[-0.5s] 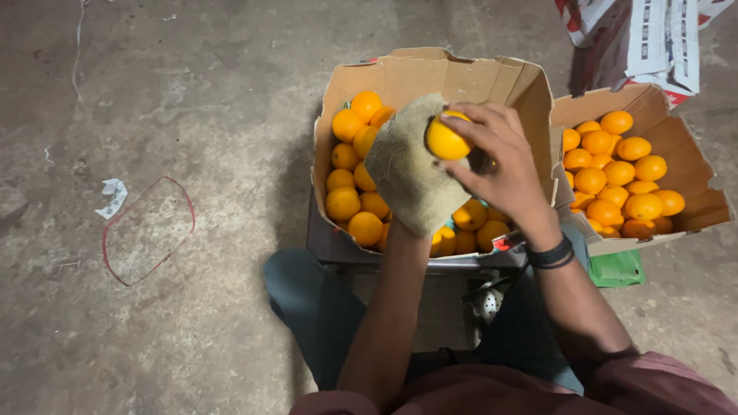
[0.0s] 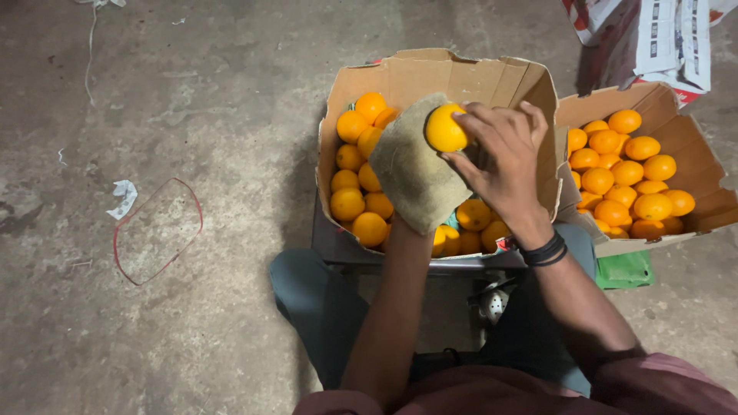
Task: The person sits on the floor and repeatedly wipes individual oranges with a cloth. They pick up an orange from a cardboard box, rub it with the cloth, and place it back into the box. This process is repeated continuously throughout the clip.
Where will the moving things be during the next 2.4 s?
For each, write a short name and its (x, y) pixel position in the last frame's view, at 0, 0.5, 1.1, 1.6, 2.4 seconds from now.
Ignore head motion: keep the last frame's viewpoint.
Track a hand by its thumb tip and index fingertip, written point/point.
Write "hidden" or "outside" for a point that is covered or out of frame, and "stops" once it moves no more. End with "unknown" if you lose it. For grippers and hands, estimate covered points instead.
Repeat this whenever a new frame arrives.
orange: (447, 128) (443, 159) (449, 162) (454, 161) (440, 145)
left hand: (467, 150)/(443, 114) (460, 151)/(452, 119) (468, 154)/(454, 120) (468, 153)/(455, 119) (448, 150)/(441, 118)
right hand: (439, 158)/(457, 117) (450, 187)/(445, 140) (454, 187)/(454, 131) (453, 186)/(450, 122) (441, 172)/(445, 118)

